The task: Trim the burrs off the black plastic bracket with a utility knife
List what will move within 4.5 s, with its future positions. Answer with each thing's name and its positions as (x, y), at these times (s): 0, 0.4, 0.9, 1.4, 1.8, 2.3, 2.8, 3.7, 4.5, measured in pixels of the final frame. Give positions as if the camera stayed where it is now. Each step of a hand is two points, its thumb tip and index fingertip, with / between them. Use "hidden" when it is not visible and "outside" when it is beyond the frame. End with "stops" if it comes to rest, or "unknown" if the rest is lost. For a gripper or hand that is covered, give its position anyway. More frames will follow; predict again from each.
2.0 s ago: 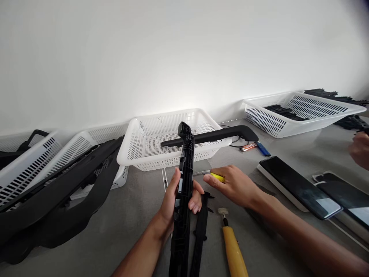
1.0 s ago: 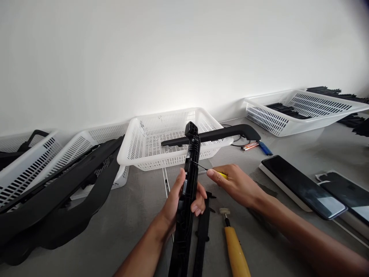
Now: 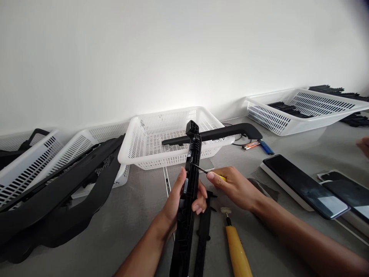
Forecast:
long black plastic bracket: (187, 202) (186, 201) (186, 201) (189, 196) (188, 194) (189, 193) (196, 190) (191, 199) (178, 193)
yellow utility knife: (219, 177) (222, 169) (216, 182) (219, 175) (217, 181) (218, 178) (212, 176) (201, 182) (205, 178)
left hand: (185, 167)/(206, 198) (181, 165)/(202, 197) (181, 164)/(202, 196) (186, 166)/(210, 193) (179, 165)/(201, 188) (183, 166)/(198, 185) (197, 175)/(197, 190) (194, 183)/(185, 204) (179, 179)/(170, 200)
right hand: (204, 175)/(223, 187) (207, 166)/(228, 176) (201, 183)/(224, 190) (204, 172)/(226, 183) (202, 180)/(222, 192) (203, 175)/(225, 186) (202, 175)/(210, 178) (195, 183)/(200, 191) (201, 182)/(194, 179)

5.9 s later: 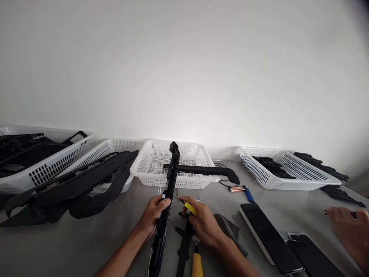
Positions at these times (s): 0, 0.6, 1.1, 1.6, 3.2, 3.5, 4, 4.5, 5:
yellow utility knife: (190, 208) (190, 208) (194, 207) (195, 208) (188, 218) (187, 219) stops
left hand: (172, 198)/(165, 208) (174, 201)/(163, 212) (173, 196)/(160, 213) (174, 196)/(162, 214) (166, 196)/(164, 205) (165, 195)/(163, 204) (165, 196)/(164, 203) (166, 194)/(164, 206) (167, 193)/(161, 210)
right hand: (194, 221)/(177, 200) (194, 216)/(177, 198) (195, 213)/(179, 196) (198, 215)/(180, 198) (193, 230)/(170, 211) (180, 222)/(171, 215) stops

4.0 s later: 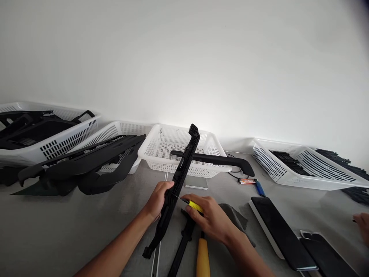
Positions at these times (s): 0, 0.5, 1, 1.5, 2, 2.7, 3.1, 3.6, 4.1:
long black plastic bracket: (174, 190) (176, 188) (176, 187) (178, 182) (178, 180) (181, 167) (181, 166) (179, 165) (179, 163)
left hand: (172, 180)/(170, 187) (173, 179)/(170, 190) (174, 177)/(167, 193) (172, 177)/(170, 194) (171, 175)/(168, 192) (173, 177)/(167, 191) (171, 177)/(167, 189) (172, 177)/(164, 190) (173, 176)/(164, 192)
right hand: (186, 208)/(178, 202) (186, 207)/(179, 202) (185, 208)/(177, 201) (187, 205)/(180, 198) (187, 206)/(180, 199) (188, 202)/(182, 195) (186, 210)/(177, 203) (186, 210)/(178, 203) (188, 215)/(179, 211)

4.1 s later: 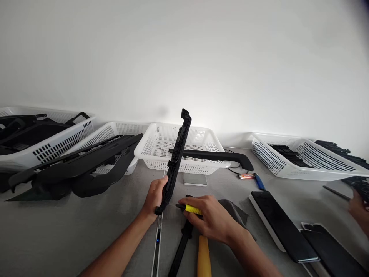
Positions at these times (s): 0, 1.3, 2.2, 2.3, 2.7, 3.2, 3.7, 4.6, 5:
long black plastic bracket: (176, 162) (177, 162) (177, 162) (178, 162) (177, 162) (177, 161) (178, 161) (180, 169) (181, 175)
yellow utility knife: (193, 209) (192, 207) (193, 209) (193, 209) (193, 210) (194, 207) (195, 206) (195, 203) (200, 194)
left hand: (170, 175)/(162, 191) (170, 176)/(161, 189) (172, 175)/(160, 191) (172, 175)/(160, 191) (172, 175)/(159, 192) (172, 175)/(159, 192) (172, 175)/(160, 191) (172, 182)/(165, 192) (172, 185)/(172, 190)
right hand: (187, 213)/(178, 210) (184, 211)/(174, 202) unknown

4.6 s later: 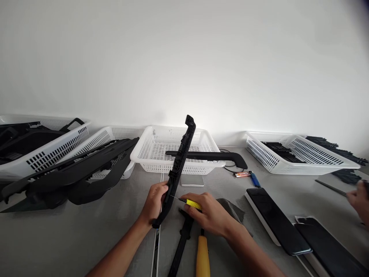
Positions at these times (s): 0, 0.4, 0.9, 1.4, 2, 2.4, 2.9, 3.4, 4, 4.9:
long black plastic bracket: (176, 171) (178, 177) (173, 174) (174, 174) (184, 178) (183, 180) (182, 180) (174, 172) (173, 172) (166, 166)
yellow utility knife: (193, 204) (198, 195) (190, 206) (192, 206) (199, 193) (196, 194) (195, 193) (194, 193) (195, 197) (193, 191)
left hand: (169, 185)/(163, 195) (169, 188)/(170, 192) (164, 182)/(167, 185) (167, 183)/(167, 187) (185, 193)/(183, 195) (184, 191)/(184, 194) (184, 192)/(184, 194) (181, 185)/(179, 185) (183, 189)/(181, 189) (181, 185)/(179, 187)
right hand: (185, 206)/(177, 202) (190, 196)/(183, 190) (180, 205)/(183, 212) (184, 209)/(182, 207) (190, 191)/(192, 197) (189, 193)/(187, 196) (188, 191)/(187, 197) (187, 192)/(194, 204) (189, 194)/(197, 205) (188, 189)/(194, 203)

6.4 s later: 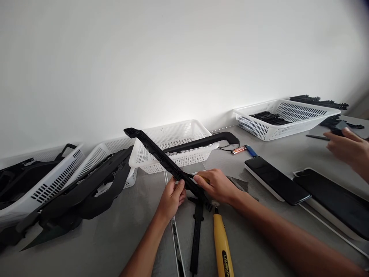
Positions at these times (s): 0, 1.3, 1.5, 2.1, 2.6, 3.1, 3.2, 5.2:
long black plastic bracket: (170, 166) (178, 178) (178, 179) (178, 181) (181, 183) (181, 185) (179, 191) hidden
left hand: (185, 178)/(184, 183) (185, 186)/(180, 195) (185, 186)/(181, 195) (183, 184)/(183, 192) (185, 186)/(188, 188) (180, 180)/(180, 171) (178, 178)/(178, 169) unknown
right hand: (193, 175)/(206, 186) (191, 183)/(203, 192) (191, 183)/(204, 191) (191, 181)/(203, 189) (193, 178)/(203, 186) (194, 173)/(204, 182) (193, 176)/(203, 184) (191, 182)/(202, 188)

